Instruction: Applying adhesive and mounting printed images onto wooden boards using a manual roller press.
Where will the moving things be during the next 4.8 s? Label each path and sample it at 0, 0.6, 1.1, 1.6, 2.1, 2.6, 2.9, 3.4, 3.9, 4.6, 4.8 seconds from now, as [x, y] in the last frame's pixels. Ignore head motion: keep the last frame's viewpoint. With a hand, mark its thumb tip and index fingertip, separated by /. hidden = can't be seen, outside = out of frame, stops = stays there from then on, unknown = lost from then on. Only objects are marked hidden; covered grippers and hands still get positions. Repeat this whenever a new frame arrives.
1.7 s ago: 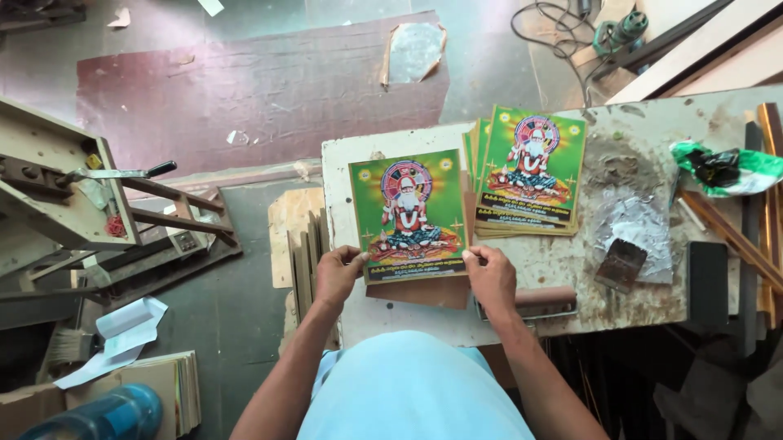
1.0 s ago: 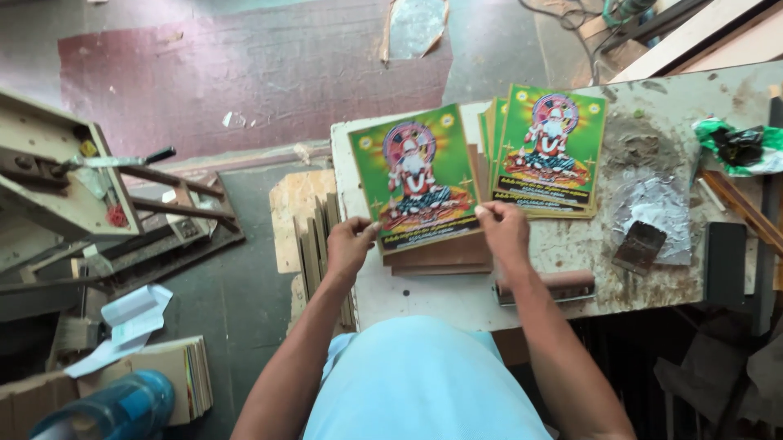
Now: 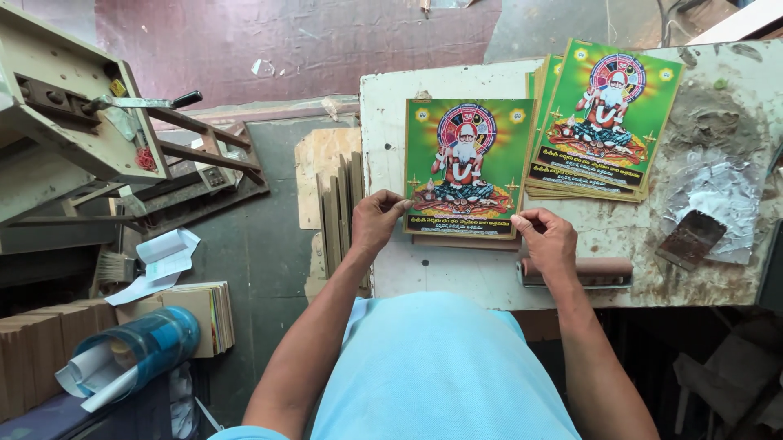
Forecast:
green printed deity picture: [465, 167] [469, 167] [467, 164] [463, 171] [445, 168] [447, 161] [446, 163] [442, 163] [452, 170] stops
hand roller with wooden handle: [580, 271] [580, 271] [580, 271] [580, 271] [580, 271] [580, 271] [580, 271] [580, 271] [585, 267] [511, 221] [481, 204]
left hand: [410, 204]/[404, 204] [412, 202]/[405, 203] [412, 201]/[405, 201] [411, 204]/[403, 195] [394, 212]/[387, 209] [398, 220]/[390, 222] [397, 220]/[390, 221] [396, 222]/[386, 211] [400, 222]/[386, 206] [400, 220]/[386, 200] [402, 218]/[388, 197]
right hand: [514, 218]/[519, 219] [517, 218]/[523, 218] [515, 215]/[522, 217] [513, 206]/[524, 197] [499, 211]/[509, 213] [499, 215]/[508, 221] [496, 217]/[507, 223] [573, 273]/[595, 283] [597, 301]/[614, 285] [534, 202]/[533, 205] [505, 184]/[510, 194]

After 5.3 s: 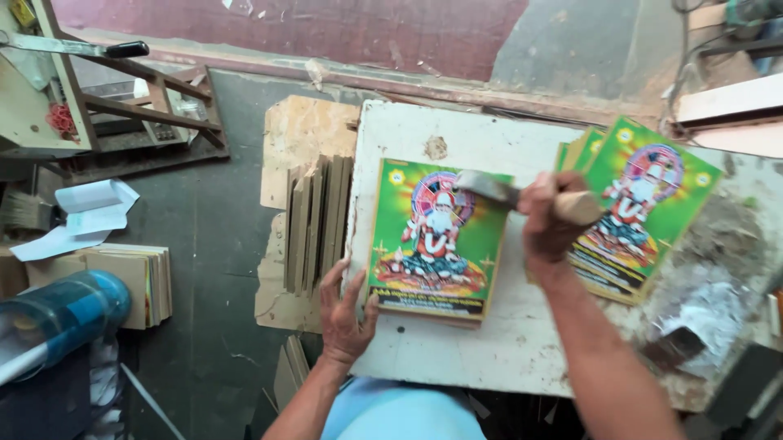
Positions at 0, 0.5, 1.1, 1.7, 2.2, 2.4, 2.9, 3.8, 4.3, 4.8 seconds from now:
hand roller with wooden handle: [495, 192] [441, 382] [450, 196] [416, 371] [415, 273] [418, 213] [412, 386] [400, 274] [465, 163] [543, 215]
left hand: [375, 296]/[363, 270] [373, 310]/[361, 285] [383, 304]/[371, 277] [377, 322]/[371, 299] [395, 327]/[368, 293] [400, 325]/[371, 288] [404, 341]/[335, 310] [435, 360]/[418, 315] [428, 355]/[417, 315] [422, 355]/[414, 322]
right hand: [538, 178]/[545, 190] [471, 322]/[473, 335] [495, 149]/[495, 171] [455, 311]/[459, 320] [451, 207]/[453, 215] [451, 163]/[456, 175] [429, 332]/[432, 337] [413, 201]/[426, 219] [507, 121]/[510, 153] [629, 161]/[614, 174]

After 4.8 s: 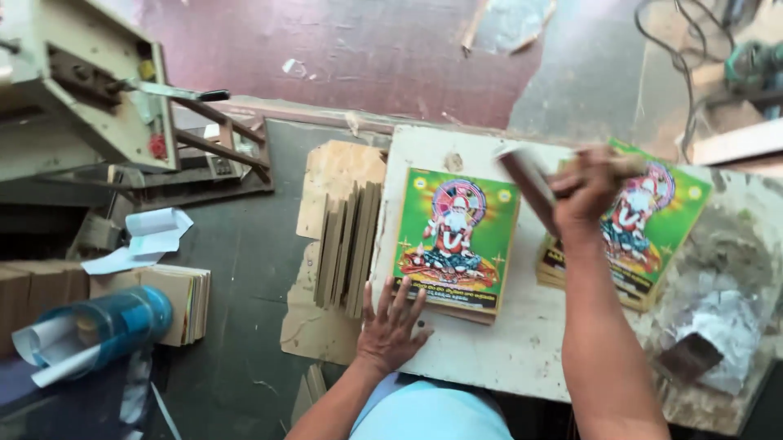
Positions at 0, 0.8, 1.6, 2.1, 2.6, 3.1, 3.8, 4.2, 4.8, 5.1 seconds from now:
green printed deity picture: [455, 240] [455, 240] [438, 212] [405, 347] outside outside outside outside outside outside
hand roller with wooden handle: [533, 193] [473, 300] [584, 315] [589, 312] [671, 175] stops
left hand: [430, 331]/[424, 292] [435, 295]/[424, 263] [393, 250]/[380, 246] [364, 400]/[358, 393] outside outside outside outside outside outside
right hand: [601, 146]/[590, 159] [505, 282]/[500, 288] [529, 385]/[534, 349] [551, 424]/[537, 398] outside outside outside [428, 406]/[422, 401] [367, 389]/[366, 385] [379, 393]/[380, 387]

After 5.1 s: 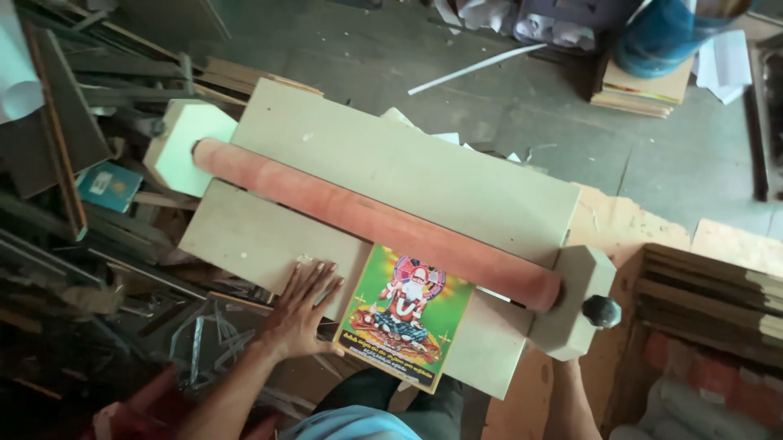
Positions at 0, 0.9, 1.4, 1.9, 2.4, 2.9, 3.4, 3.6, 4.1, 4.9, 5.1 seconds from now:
green printed deity picture: [405, 314] [413, 264] [417, 215] [421, 198] [415, 167] [492, 131] outside outside hidden hidden hidden
roller press crank handle: hidden [614, 393] [661, 251] [581, 309] [542, 363] outside outside outside outside hidden hidden
left hand: [341, 352]/[338, 276] [352, 310]/[337, 263] [352, 265]/[307, 221] [393, 148]/[378, 117] [418, 102]/[402, 97] [523, 194]/[523, 195] outside outside [487, 362]/[496, 336] outside outside
right hand: [570, 282]/[566, 281] [606, 262]/[607, 276] [608, 201]/[613, 224] [567, 284]/[567, 296] [543, 369]/[538, 375] outside outside outside outside outside outside

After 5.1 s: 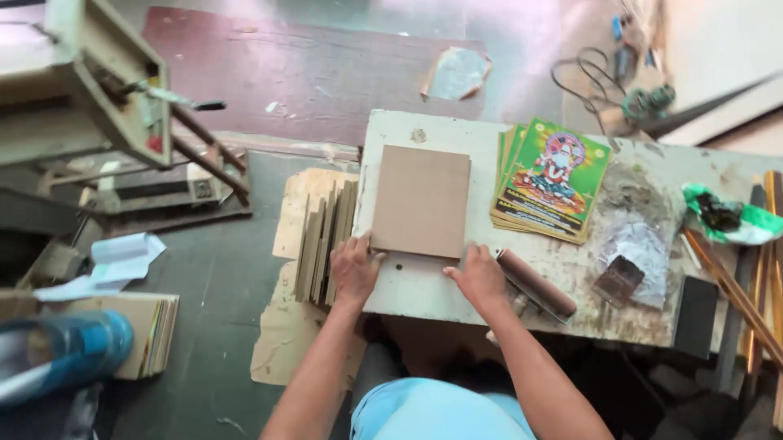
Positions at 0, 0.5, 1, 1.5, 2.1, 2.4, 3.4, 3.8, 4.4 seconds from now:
brown wooden board: [421, 200] [422, 198] [439, 196] stops
flat dark glue scraper: [618, 280] [618, 280] [636, 269] [639, 270] [663, 265] [648, 274] [641, 289] [650, 267] [441, 223]
left hand: [385, 259]/[369, 234] [377, 259]/[367, 247] [476, 254]/[471, 243] [605, 289]/[588, 293] [588, 289]/[597, 258] [588, 289]/[600, 259] [582, 277]/[600, 259] [496, 259]/[505, 240] [416, 254]/[400, 232]
right hand: [446, 274]/[473, 245] [455, 262]/[466, 254] [628, 301]/[631, 278] [616, 306]/[636, 273] [653, 268]/[652, 255] [643, 284]/[638, 270] [642, 294]/[626, 284] [664, 264]/[657, 260] [442, 240]/[432, 222]

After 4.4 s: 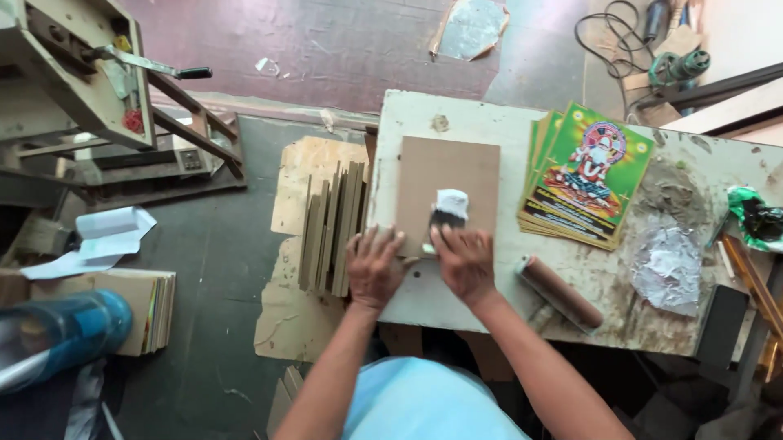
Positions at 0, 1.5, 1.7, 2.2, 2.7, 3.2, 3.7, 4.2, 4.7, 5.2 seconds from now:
brown wooden board: [448, 196] [439, 203] [420, 214] [415, 219] [425, 218] [425, 225] [424, 228] [420, 216] [407, 219] [413, 215]
flat dark glue scraper: [447, 227] [485, 261] [482, 249] [413, 218] [377, 243] [397, 229] [421, 208] [385, 277] [451, 217] [436, 230]
left hand: [415, 257]/[399, 232] [399, 255]/[387, 228] [340, 251]/[379, 235] [354, 256]/[391, 239] [365, 256]/[399, 239] [367, 258]/[404, 242] [364, 258]/[403, 240] [367, 253]/[403, 242] [364, 255]/[403, 242] [373, 255]/[404, 242]
right hand: [446, 245]/[436, 226] [501, 251]/[490, 244] [497, 238]/[490, 239] [408, 214]/[412, 208] [384, 240]/[375, 226] [394, 238]/[381, 229] [427, 209]/[424, 207] [405, 261]/[397, 253] [446, 232]/[443, 231] [451, 232]/[439, 225]

